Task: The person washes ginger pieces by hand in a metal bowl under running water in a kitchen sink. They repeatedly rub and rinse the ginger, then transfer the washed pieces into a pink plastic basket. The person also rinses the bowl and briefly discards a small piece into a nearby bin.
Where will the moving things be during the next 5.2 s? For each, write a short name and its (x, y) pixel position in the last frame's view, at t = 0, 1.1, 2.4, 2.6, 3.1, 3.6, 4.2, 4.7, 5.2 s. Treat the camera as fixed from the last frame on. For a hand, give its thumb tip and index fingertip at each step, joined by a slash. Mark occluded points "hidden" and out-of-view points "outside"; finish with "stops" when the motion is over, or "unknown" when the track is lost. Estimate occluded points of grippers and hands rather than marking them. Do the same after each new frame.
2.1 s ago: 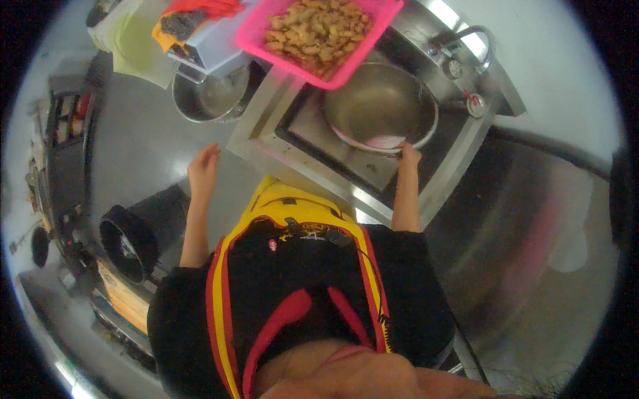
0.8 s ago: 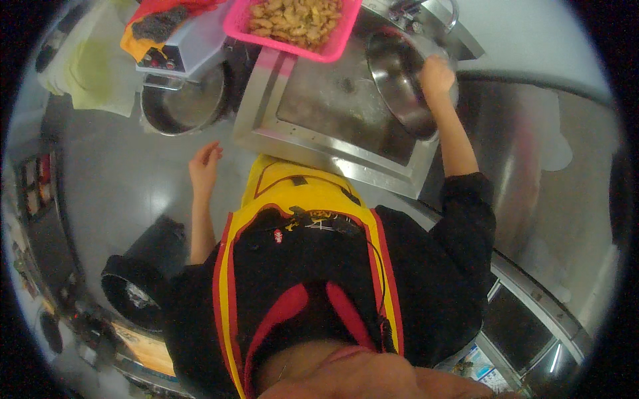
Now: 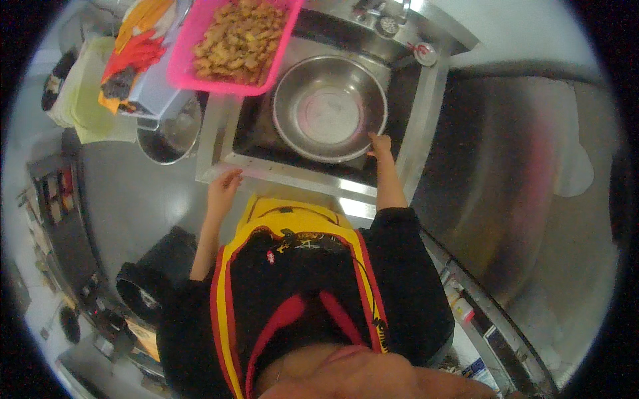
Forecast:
round steel bowl: (330, 109) (323, 85) (336, 110) (334, 106) (331, 100) (316, 98) (330, 111) (336, 109) (336, 109)
pink plastic basket: (238, 35) (238, 35) (238, 35) (238, 35) (238, 35) (238, 35) (238, 35) (240, 31) (263, 72)
pile of ginger pieces: (239, 42) (239, 42) (239, 42) (239, 42) (239, 42) (239, 42) (239, 42) (241, 41) (260, 84)
left hand: (237, 178)/(239, 170) (261, 173)/(263, 165) (257, 179)/(259, 172) (258, 182)/(260, 175) (261, 190)/(262, 183) (264, 186)/(265, 177) (204, 125)/(203, 119) (184, 57)/(175, 53) (204, 94)/(199, 92)
right hand: (371, 135)/(374, 137) (376, 42)/(379, 34) (380, 145)/(381, 147) (369, 138)/(370, 140) (355, 152)/(348, 153) (346, 157)/(341, 160) (355, 148)/(355, 149) (278, 58)/(293, 43) (318, 106)/(329, 96)

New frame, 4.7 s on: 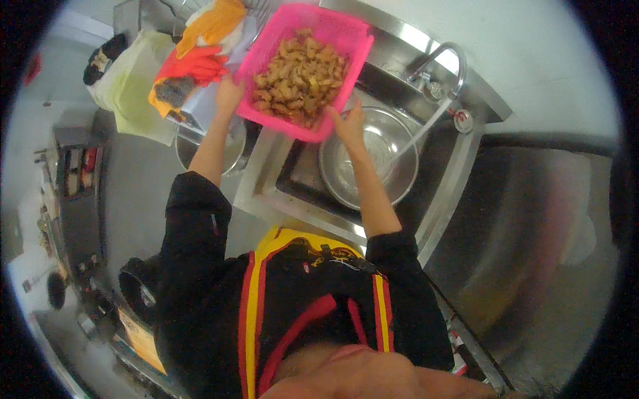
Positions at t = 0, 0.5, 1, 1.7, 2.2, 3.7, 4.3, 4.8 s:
pink plastic basket: (303, 72) (319, 118) (353, 170) (378, 193) (365, 190) (285, 93) (285, 116) (285, 116)
pile of ginger pieces: (300, 80) (309, 126) (330, 157) (369, 160) stops
left hand: (242, 82)/(233, 75) (260, 126)/(255, 123) (328, 139)/(328, 131) (414, 140)/(396, 134) (399, 134)/(384, 134) (226, 115)/(216, 103) (214, 118)/(201, 105) (274, 159)/(281, 142)
right hand: (334, 107)/(350, 94) (361, 158)/(371, 149) (366, 199)/(361, 188) (359, 204)/(350, 195) (353, 203)/(343, 194) (333, 124)/(342, 117) (353, 136)/(356, 133) (382, 182)/(377, 187)

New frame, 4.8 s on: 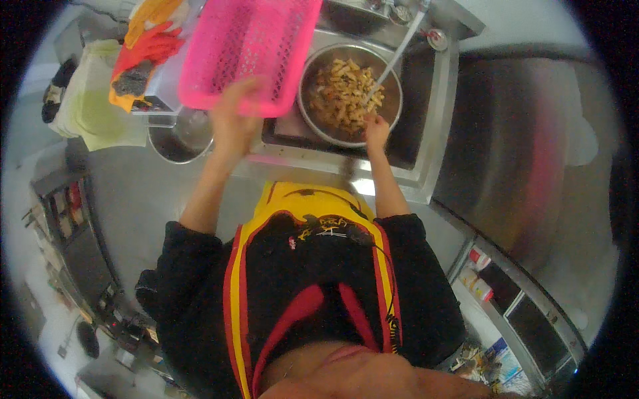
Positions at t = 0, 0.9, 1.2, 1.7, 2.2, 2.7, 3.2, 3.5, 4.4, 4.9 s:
left hand: (254, 103)/(256, 83) (322, 98)/(313, 98) (332, 85)/(324, 87) (334, 85)/(315, 81) (332, 83)/(326, 87) (324, 76)/(317, 78) (340, 86)/(331, 85) (354, 81)/(357, 84) (365, 80)/(366, 84) (379, 78)/(377, 85)
right hand: (370, 113)/(366, 119) (360, 86)/(365, 72) (337, 96)/(343, 86) (359, 91)/(365, 81) (338, 94)/(341, 99) (336, 83)/(336, 79) (350, 85)/(353, 82) (368, 82)/(363, 86) (371, 82)/(367, 79) (380, 77)/(374, 79)

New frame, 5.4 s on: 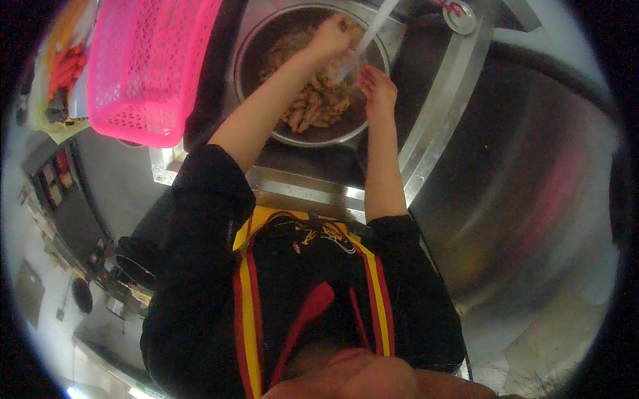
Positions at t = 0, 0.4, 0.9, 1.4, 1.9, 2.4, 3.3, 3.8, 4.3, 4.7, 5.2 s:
pile of ginger pieces: (312, 85) (313, 81) (305, 77) (306, 79) (306, 77) (306, 76) (310, 76) (311, 64) (301, 74) (308, 72) (309, 73)
left hand: (358, 36)/(353, 28) (298, 43)/(293, 44) (279, 74)/(276, 73) (282, 66)/(282, 76) (300, 75)/(300, 80) (311, 73)/(317, 74) (290, 88)/(275, 91) (295, 61)/(281, 54) (291, 51)/(283, 48) (288, 67)/(264, 60) (287, 60)/(283, 64)
right hand: (374, 68)/(366, 67) (369, 74)/(364, 78) (317, 96)/(325, 89) (331, 82)/(331, 80) (325, 83)/(324, 76) (324, 79)/(326, 72) (334, 87)/(346, 83) (335, 67)/(341, 56) (305, 62)/(316, 57) (347, 66)/(356, 61) (325, 71)/(326, 56)

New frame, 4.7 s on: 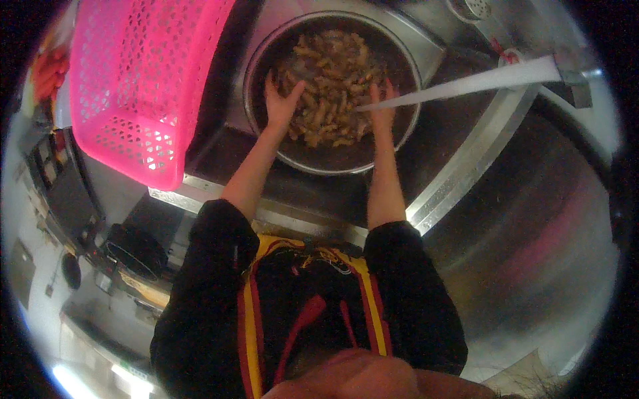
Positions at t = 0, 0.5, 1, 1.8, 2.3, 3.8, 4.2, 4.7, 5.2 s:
left hand: (307, 82)/(279, 67) (306, 72)/(300, 73) (305, 66)/(302, 59) (316, 82)/(311, 80) (306, 99)/(297, 101) (299, 77)/(292, 58) (315, 81)/(303, 72) (297, 83)/(282, 80) (311, 89)/(298, 83)
right hand: (371, 86)/(381, 80) (346, 88)/(350, 71) (315, 71)/(322, 65) (349, 83)/(353, 80) (353, 99)/(364, 96) (373, 89)/(385, 78) (338, 88)/(344, 86) (360, 97)/(375, 90) (339, 98)/(343, 92)

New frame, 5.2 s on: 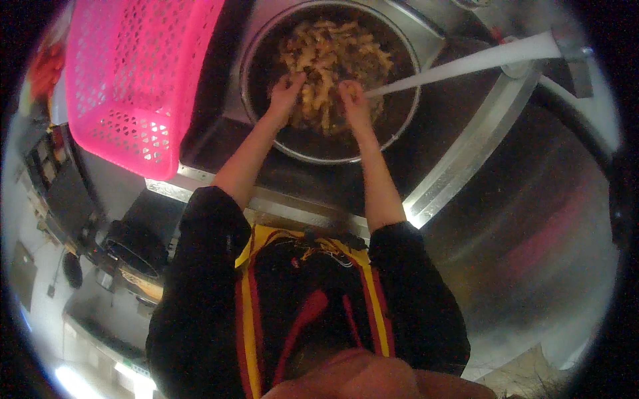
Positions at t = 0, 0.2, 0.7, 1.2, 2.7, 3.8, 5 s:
pile of ginger pieces: (329, 73) (332, 72) (318, 82) (333, 79) (335, 79) (329, 85) (331, 78)
left hand: (309, 79)/(296, 74) (302, 74)/(279, 67) (301, 59)/(292, 53) (309, 77)/(299, 61) (296, 96)/(280, 71) (311, 57)/(295, 47) (296, 73)/(290, 66)
right hand: (337, 88)/(342, 82) (360, 72)/(371, 58) (332, 73)/(336, 70) (376, 81)/(375, 83) outside (328, 56)/(338, 51) (367, 69)/(377, 62)

